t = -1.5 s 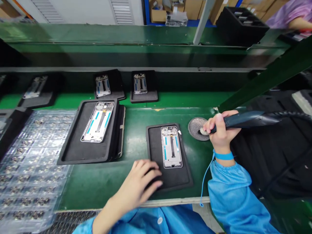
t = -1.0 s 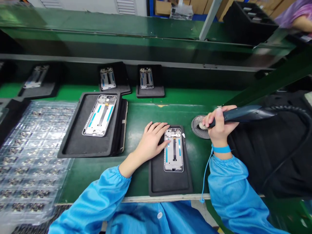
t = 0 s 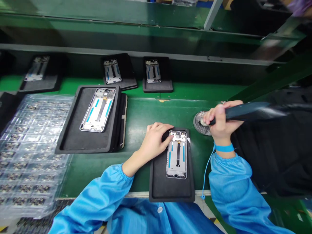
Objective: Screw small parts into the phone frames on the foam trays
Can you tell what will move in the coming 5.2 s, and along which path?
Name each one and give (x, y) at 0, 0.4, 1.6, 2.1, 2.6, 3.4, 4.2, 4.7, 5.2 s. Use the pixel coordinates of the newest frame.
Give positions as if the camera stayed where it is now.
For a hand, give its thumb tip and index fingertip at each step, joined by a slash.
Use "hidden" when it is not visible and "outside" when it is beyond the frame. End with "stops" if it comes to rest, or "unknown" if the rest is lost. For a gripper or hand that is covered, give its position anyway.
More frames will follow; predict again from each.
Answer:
dark electric screwdriver: (244, 112) (226, 121) hidden hidden (227, 132) (249, 130) (257, 124) (264, 114) (256, 111)
black foam tray with phone frame: (172, 164) (174, 167) (174, 167) (174, 167) (174, 167) (174, 167) (174, 161) (173, 143) (172, 140)
small dark phone part: hidden hidden hidden hidden (32, 200) (150, 165) (179, 170) (179, 149) (180, 150)
left hand: (171, 136)/(175, 128) (172, 135)/(176, 129) (141, 166)/(153, 162) (62, 185)/(47, 191) (46, 184)/(41, 190) (145, 164)/(149, 162) (178, 171)/(181, 161) (178, 149)/(178, 140) (177, 151)/(178, 143)
right hand: (220, 106)/(225, 110) (193, 120)/(201, 121) unknown

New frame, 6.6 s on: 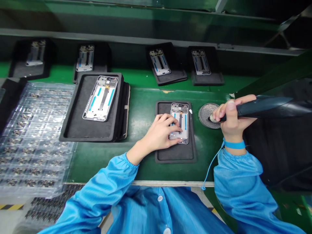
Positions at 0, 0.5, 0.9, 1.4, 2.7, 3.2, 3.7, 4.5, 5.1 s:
dark electric screwdriver: (258, 108) (260, 104) (242, 129) (227, 132) (267, 125) (273, 112) (269, 105) (255, 96) (226, 115)
black foam tray with phone frame: (175, 132) (175, 132) (175, 132) (175, 132) (151, 58) (155, 56) stops
black foam tray with phone frame: (166, 64) (166, 64) (166, 64) (166, 64) (166, 64) (213, 49) (174, 140) (177, 151) (176, 161)
left hand: (180, 140)/(180, 133) (180, 139)/(181, 133) (177, 140)/(181, 133) (178, 139)/(181, 134) (158, 82)/(164, 73) (178, 82)/(183, 80) (152, 166)/(161, 165) (172, 133)/(177, 120) (171, 133)/(176, 123)
right hand: (225, 102)/(234, 106) (230, 97)/(235, 103) (220, 132)/(220, 129) (190, 137)/(198, 134) (242, 111)/(242, 115) (252, 97)/(248, 105) (245, 93)/(244, 101) (227, 90)/(231, 97) (196, 115)/(203, 116)

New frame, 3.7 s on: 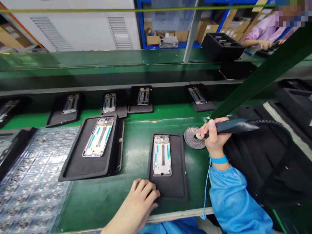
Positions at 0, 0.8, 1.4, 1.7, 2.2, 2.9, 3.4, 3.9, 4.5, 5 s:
dark electric screwdriver: (229, 127) (219, 121) (192, 141) (186, 142) (186, 148) (185, 151) (188, 144) (184, 143) (181, 146) (200, 134)
black foam tray with phone frame: (167, 166) (170, 178) (169, 188) (169, 188) (169, 188) (169, 188) (169, 188) (169, 188) (169, 188) (171, 176)
left hand: (150, 199)/(159, 197) (166, 159)/(169, 146) (165, 159)/(169, 149) (167, 158)/(170, 149) (171, 161)/(171, 158) (171, 160)/(170, 162) (166, 157)/(170, 145) (166, 158)/(171, 147) (165, 155)/(169, 146) (172, 194)/(172, 170)
right hand: (209, 120)/(214, 124) (198, 118)/(205, 121) (172, 143)/(180, 142) (166, 145)/(175, 144) (166, 152)/(176, 148) (166, 154)/(175, 151) (168, 145)/(177, 144) (164, 147)/(174, 145) (156, 152)/(166, 147) (177, 133)/(186, 133)

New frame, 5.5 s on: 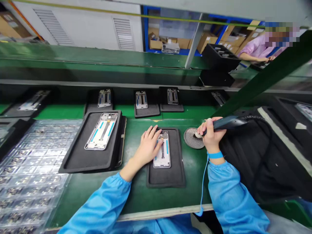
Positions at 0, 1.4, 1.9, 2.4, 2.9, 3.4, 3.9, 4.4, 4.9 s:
dark electric screwdriver: (224, 124) hidden hidden (219, 137) (225, 135) (218, 138) (194, 154) (190, 155) (189, 153)
small dark phone part: hidden hidden hidden (152, 159) (169, 167) stops
left hand: (161, 144)/(162, 133) (83, 169)/(90, 171) unknown

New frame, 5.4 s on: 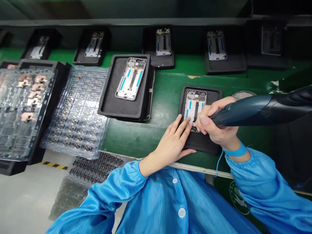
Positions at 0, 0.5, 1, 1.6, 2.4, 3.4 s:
dark electric screwdriver: (246, 111) (294, 119) outside outside outside outside
black foam tray with phone frame: (200, 119) (197, 114) (207, 72) (232, 8) stops
black foam tray with phone frame: (224, 50) (224, 50) (224, 50) (236, 44) (195, 120) (192, 137)
small dark phone part: (195, 129) (191, 123) (193, 84) hidden hidden hidden
left hand: (196, 152)/(193, 124) (186, 141)/(187, 122) (192, 102)/(191, 83) (229, 67)/(228, 53) (165, 141)/(181, 141) (189, 111)/(194, 101)
right hand: (197, 121)/(211, 114) (238, 111)/(249, 112) outside outside outside/(309, 85) (278, 75)/(278, 85)

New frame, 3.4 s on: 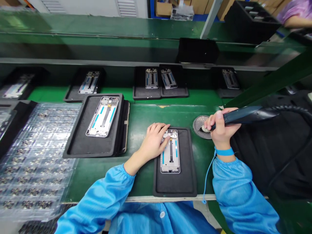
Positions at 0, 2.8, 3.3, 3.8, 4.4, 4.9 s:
dark electric screwdriver: (242, 115) (225, 135) (225, 130) (233, 122) (243, 112) (243, 112)
black foam tray with phone frame: (175, 162) (179, 170) (179, 170) (178, 166) (177, 144) (178, 144)
small dark phone part: hidden (16, 138) (178, 174) (177, 176) (176, 151) (177, 151)
left hand: (167, 137)/(171, 127) (21, 137)/(24, 136) (183, 180)/(185, 173) (171, 175)/(174, 168) (174, 149)/(174, 142) (174, 151)/(175, 143)
right hand: (217, 112)/(222, 115) (199, 129)/(212, 127) (195, 124)/(203, 124) unknown

